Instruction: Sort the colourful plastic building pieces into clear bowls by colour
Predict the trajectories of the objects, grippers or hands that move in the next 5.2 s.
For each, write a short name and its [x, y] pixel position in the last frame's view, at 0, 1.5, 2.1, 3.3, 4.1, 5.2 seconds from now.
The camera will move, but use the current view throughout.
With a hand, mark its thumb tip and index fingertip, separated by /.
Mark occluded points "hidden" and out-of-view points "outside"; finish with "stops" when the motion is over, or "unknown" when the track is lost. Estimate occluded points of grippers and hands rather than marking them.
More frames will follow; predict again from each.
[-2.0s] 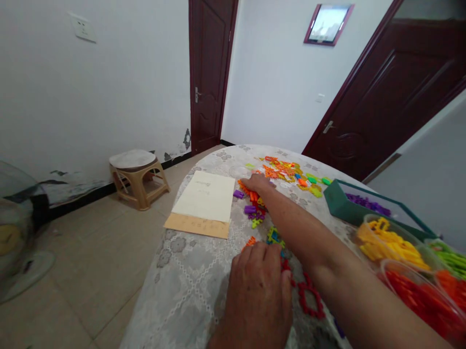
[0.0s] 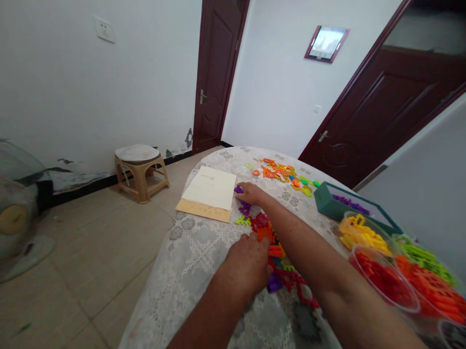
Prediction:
pile of mixed plastic pieces: [271, 247] [294, 254] [294, 244] [290, 239] [297, 237] [297, 237]
bunch of purple pieces: hidden hidden hidden [321, 277] [330, 283] [328, 286]
purple tube piece: [275, 283] [275, 283] [275, 283] [280, 291] [287, 294] [307, 276]
grey square piece: [306, 323] [305, 317] [303, 279] stops
light blue lattice piece: hidden [257, 303] [275, 283] stops
left hand: [268, 267]/[268, 253] [259, 294]/[265, 249] [270, 272]/[268, 245] [291, 308]/[294, 289] [323, 293]/[320, 276] [327, 285]/[334, 287]
right hand: [238, 195]/[236, 187] [316, 344]/[307, 311] [332, 291]/[324, 276] [329, 289]/[323, 268] [339, 283]/[331, 289] [339, 288]/[326, 282]

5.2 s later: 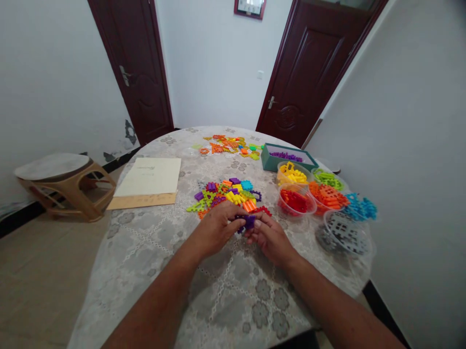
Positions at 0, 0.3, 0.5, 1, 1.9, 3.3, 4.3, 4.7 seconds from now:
bunch of purple pieces: [248, 222] [249, 219] [255, 223] [287, 173] hidden hidden hidden hidden
purple tube piece: [246, 222] [254, 218] [262, 222] [292, 169] hidden hidden hidden hidden
grey square piece: [240, 225] [240, 225] [240, 225] [240, 225] [240, 225] [240, 225] [241, 223] [294, 197]
left hand: [244, 222]/[250, 221] [248, 222]/[251, 217] [254, 225]/[251, 225] [243, 215]/[240, 221] [222, 199]/[221, 201] [219, 204]/[220, 199] [211, 195]/[208, 197] [212, 195]/[210, 196]
right hand: [254, 220]/[250, 220] [257, 220]/[251, 220] [252, 227]/[251, 220] [288, 177]/[284, 169] [260, 199]/[252, 188] [240, 196]/[241, 193] [246, 219]/[244, 220] [298, 197]/[292, 191]

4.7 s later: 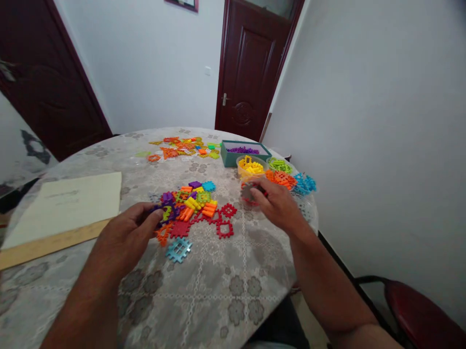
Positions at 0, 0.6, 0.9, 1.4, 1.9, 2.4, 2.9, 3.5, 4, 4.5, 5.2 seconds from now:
grey square piece: [249, 191] [296, 202] hidden hidden hidden hidden hidden hidden hidden hidden hidden
light blue lattice piece: [178, 250] [178, 250] [178, 250] [184, 255] [268, 198] [305, 175] hidden hidden hidden hidden hidden
purple square frame piece: [155, 210] [151, 217] [150, 214] [147, 216] [156, 215] [165, 213] [174, 218] [216, 227] [238, 150] hidden hidden
left hand: [163, 211]/[162, 212] [160, 215]/[165, 213] [154, 215]/[160, 213] [154, 213]/[160, 211] unknown
right hand: [252, 191]/[247, 186] [297, 199]/[295, 192] [215, 243]/[204, 239] [187, 269]/[187, 260] [273, 211]/[270, 201] [305, 177]/[304, 171] [280, 179]/[275, 176] [218, 216]/[218, 217] [244, 155]/[239, 153] [220, 231]/[221, 210] [221, 233]/[219, 217]

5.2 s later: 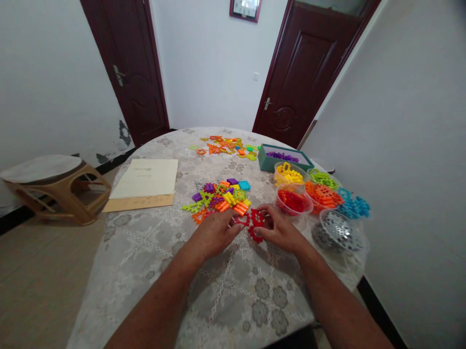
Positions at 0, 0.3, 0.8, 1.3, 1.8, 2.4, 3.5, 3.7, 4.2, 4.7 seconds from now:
bunch of red square pieces: [256, 224] [251, 223] [232, 211] [230, 211] [244, 222] [232, 214] [248, 220] [253, 219] [296, 199] [296, 199]
left hand: [243, 225]/[243, 223] [253, 231]/[253, 224] [230, 214]/[232, 199] [231, 216]/[233, 204] [244, 226]/[249, 218] [231, 213]/[232, 200] [246, 225]/[244, 198] [248, 225]/[246, 201] [245, 221]/[247, 210] [240, 217]/[243, 207]
right hand: [255, 230]/[254, 215] [250, 229]/[248, 224] [257, 230]/[256, 219] [260, 247]/[261, 235] [249, 222]/[248, 218] [248, 225]/[244, 219] [252, 222]/[250, 208] [259, 219]/[256, 210] [309, 204]/[301, 200] [304, 208]/[298, 198]

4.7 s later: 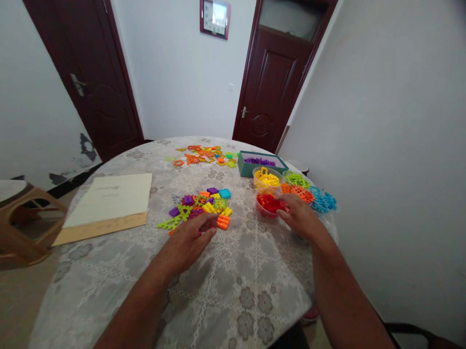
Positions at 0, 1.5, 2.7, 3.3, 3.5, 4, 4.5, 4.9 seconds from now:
orange tube piece: [223, 222] [232, 231] [287, 181] hidden hidden hidden hidden hidden
yellow tube piece: [226, 212] [222, 233] [214, 232] [215, 232] [220, 228] [232, 232] [278, 171] hidden
left hand: [218, 229]/[221, 218] [207, 236]/[213, 224] [211, 237]/[214, 228] [213, 236]/[217, 228] [217, 236]/[222, 226] [227, 240]/[230, 232] [177, 220]/[176, 211] [171, 235]/[176, 216]
right hand: [280, 211]/[274, 201] [233, 238]/[230, 236] [287, 179]/[289, 179] [301, 181]/[298, 182] [284, 192]/[281, 192] [240, 232]/[239, 226] [279, 170]/[277, 166] [218, 205]/[216, 194]

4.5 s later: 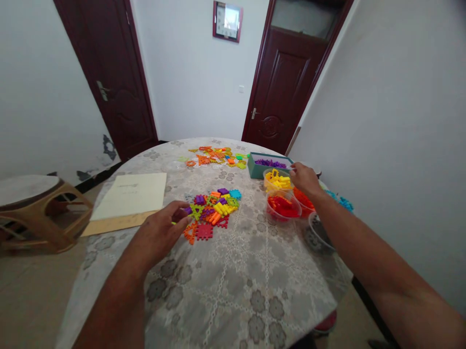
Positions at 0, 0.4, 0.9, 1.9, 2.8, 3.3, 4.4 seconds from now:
lime green gear piece: hidden hidden hidden [244, 221] [282, 191] [307, 179] hidden
yellow tube piece: hidden hidden hidden [231, 225] [218, 220] [223, 217] [283, 168]
orange tube piece: hidden [213, 219] [224, 238] [233, 250] stops
left hand: [191, 218]/[190, 209] [185, 232]/[189, 214] [192, 243]/[199, 223] [221, 234]/[222, 224] [217, 223]/[218, 218] [223, 217]/[221, 216] [212, 215]/[209, 217]
right hand: [291, 172]/[289, 168] [229, 206]/[227, 195] [222, 228]/[221, 220] [242, 216]/[238, 209] [280, 192]/[276, 180] [313, 177]/[309, 175] [286, 171]/[284, 168]

